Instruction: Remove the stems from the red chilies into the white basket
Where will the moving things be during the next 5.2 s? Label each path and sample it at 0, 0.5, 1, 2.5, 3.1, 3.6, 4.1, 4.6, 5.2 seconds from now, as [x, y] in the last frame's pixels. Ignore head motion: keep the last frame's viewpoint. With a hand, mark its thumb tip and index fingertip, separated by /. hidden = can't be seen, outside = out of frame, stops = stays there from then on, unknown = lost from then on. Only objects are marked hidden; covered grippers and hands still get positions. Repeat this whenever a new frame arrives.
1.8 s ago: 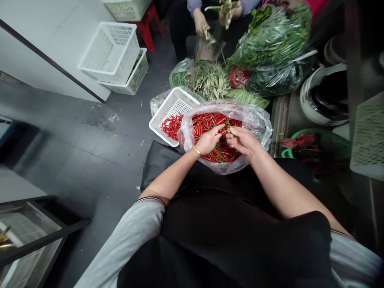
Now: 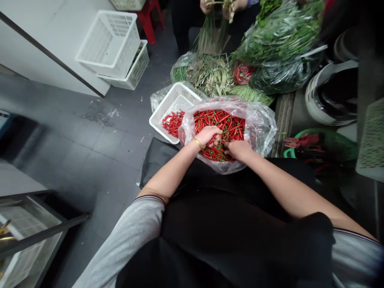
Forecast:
handful of red chilies: [214, 138] [211, 124] [207, 130] [212, 131] [209, 131] [207, 128] [208, 128] [212, 130] [207, 130]
left hand: [227, 130]/[219, 135] [223, 121]/[216, 125] [214, 119]/[210, 125] [224, 140]/[215, 136] [218, 138]/[216, 138] [220, 132]/[213, 130] [221, 136]/[213, 133] [226, 138]/[218, 134] [219, 134]/[214, 132]
right hand: [227, 149]/[226, 146] [221, 132]/[224, 136] [213, 149]/[213, 148] [220, 136]/[222, 136] [217, 153]/[218, 153] [209, 148]/[214, 148] [224, 139]/[230, 142] [231, 127]/[228, 138] [222, 138]/[224, 133]

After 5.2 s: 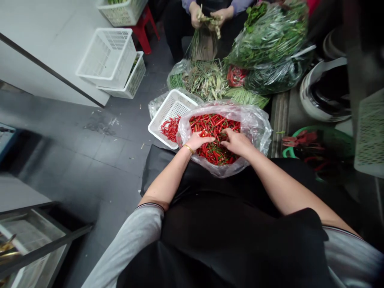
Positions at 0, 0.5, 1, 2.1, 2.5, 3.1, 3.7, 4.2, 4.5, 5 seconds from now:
handful of red chilies: [205, 135] [210, 138] [209, 136] [203, 132] [208, 135] [216, 140] [201, 136] [202, 133] [202, 133] [206, 137]
left hand: [216, 139]/[211, 137] [223, 139]/[218, 139] [218, 142]/[211, 138] [211, 138]/[208, 133] [219, 144]/[213, 135] [217, 146]/[218, 143] [206, 134]/[206, 130] [209, 140]/[206, 132] [211, 141]/[206, 133] [218, 129]/[211, 129]
right hand: [220, 142]/[222, 137] [218, 133]/[220, 137] [216, 144]/[219, 140] [221, 155]/[224, 153] [228, 143]/[231, 139] [224, 140]/[230, 145] [212, 159]/[214, 158] [211, 145]/[212, 147] [212, 152]/[213, 151] [213, 139]/[213, 134]

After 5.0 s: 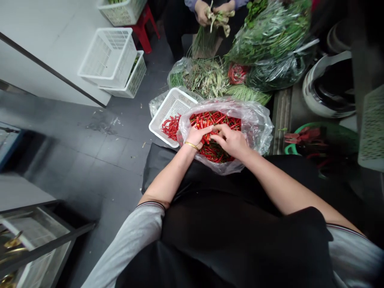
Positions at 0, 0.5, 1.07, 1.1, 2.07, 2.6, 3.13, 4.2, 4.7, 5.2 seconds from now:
handful of red chilies: [205, 134] [159, 104] [172, 126] [172, 126] hidden hidden hidden hidden hidden hidden
handful of red chilies: hidden hidden [215, 138] [215, 138] [217, 137] [210, 146] [202, 140] hidden hidden hidden
left hand: [217, 126]/[211, 126] [172, 103]/[165, 104] [220, 143]/[216, 141] [222, 146]/[218, 145] [222, 142]/[220, 146] [212, 148]/[211, 149] [208, 137]/[205, 144] [214, 181]/[212, 183] [215, 146]/[214, 150] [209, 178]/[210, 182]
right hand: [212, 136]/[213, 131] [216, 145]/[219, 145] [216, 137]/[221, 139] [216, 138]/[221, 140] [221, 130]/[216, 140] [216, 145]/[216, 144] [217, 149]/[218, 146] [218, 161]/[218, 159] [217, 165]/[219, 165] [212, 165]/[212, 164]

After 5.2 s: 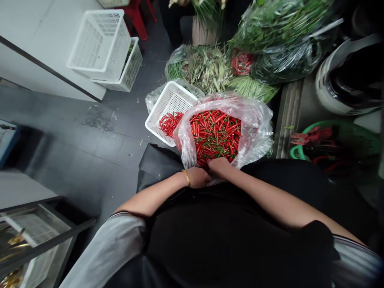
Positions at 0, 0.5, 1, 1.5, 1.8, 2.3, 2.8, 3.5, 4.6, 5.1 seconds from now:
handful of red chilies: hidden hidden [209, 135] [211, 138] [208, 142] [202, 137] [211, 139] [199, 136] [192, 135] [197, 138]
left hand: [206, 183]/[207, 186] [211, 168]/[209, 170] [217, 133]/[215, 122] [222, 141]/[224, 124] [214, 145]/[214, 146] [216, 141]/[214, 140] [223, 141]/[215, 147] [211, 135]/[204, 142] [202, 140]/[197, 141] [213, 142]/[204, 142]
right hand: [210, 168]/[210, 166] [227, 145]/[230, 148] [212, 149]/[218, 157] [225, 135]/[221, 153] [222, 151]/[223, 151] [212, 159]/[211, 156] [222, 139]/[224, 139] [218, 158]/[218, 157] [216, 155]/[216, 153] [214, 152]/[216, 152]

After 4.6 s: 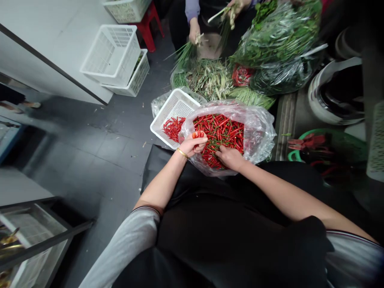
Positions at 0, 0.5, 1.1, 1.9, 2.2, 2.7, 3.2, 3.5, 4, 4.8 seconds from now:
handful of red chilies: [199, 135] [202, 138] [198, 138] [208, 140] [211, 140] [195, 133] [203, 140] [198, 136] [198, 133] [200, 135]
left hand: [208, 139]/[203, 141] [217, 142]/[209, 143] [206, 138]/[207, 139] [222, 144]/[213, 145] [226, 149]/[216, 146] [208, 136]/[202, 137] [215, 146]/[208, 145] [211, 140]/[205, 139] [213, 138]/[202, 138] [214, 140]/[207, 138]
right hand: [218, 156]/[219, 156] [217, 154]/[218, 154] [218, 149]/[220, 148] [224, 140]/[228, 145] [217, 137]/[223, 147] [213, 160]/[212, 160] [217, 141]/[219, 145] [212, 152]/[213, 150] [207, 152]/[205, 149] [215, 137]/[212, 139]

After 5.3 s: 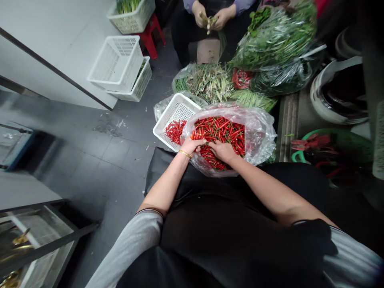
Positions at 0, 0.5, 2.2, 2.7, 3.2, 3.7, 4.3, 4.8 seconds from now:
handful of red chilies: [197, 137] [196, 137] hidden [199, 135] [197, 134] [196, 137] [193, 136] [204, 145]
right hand: [210, 150]/[209, 146] [212, 152]/[218, 153] [220, 150]/[224, 151] [210, 152]/[213, 151] [223, 141]/[224, 139] [221, 149]/[225, 150] [209, 148]/[211, 146] [212, 138]/[214, 141]

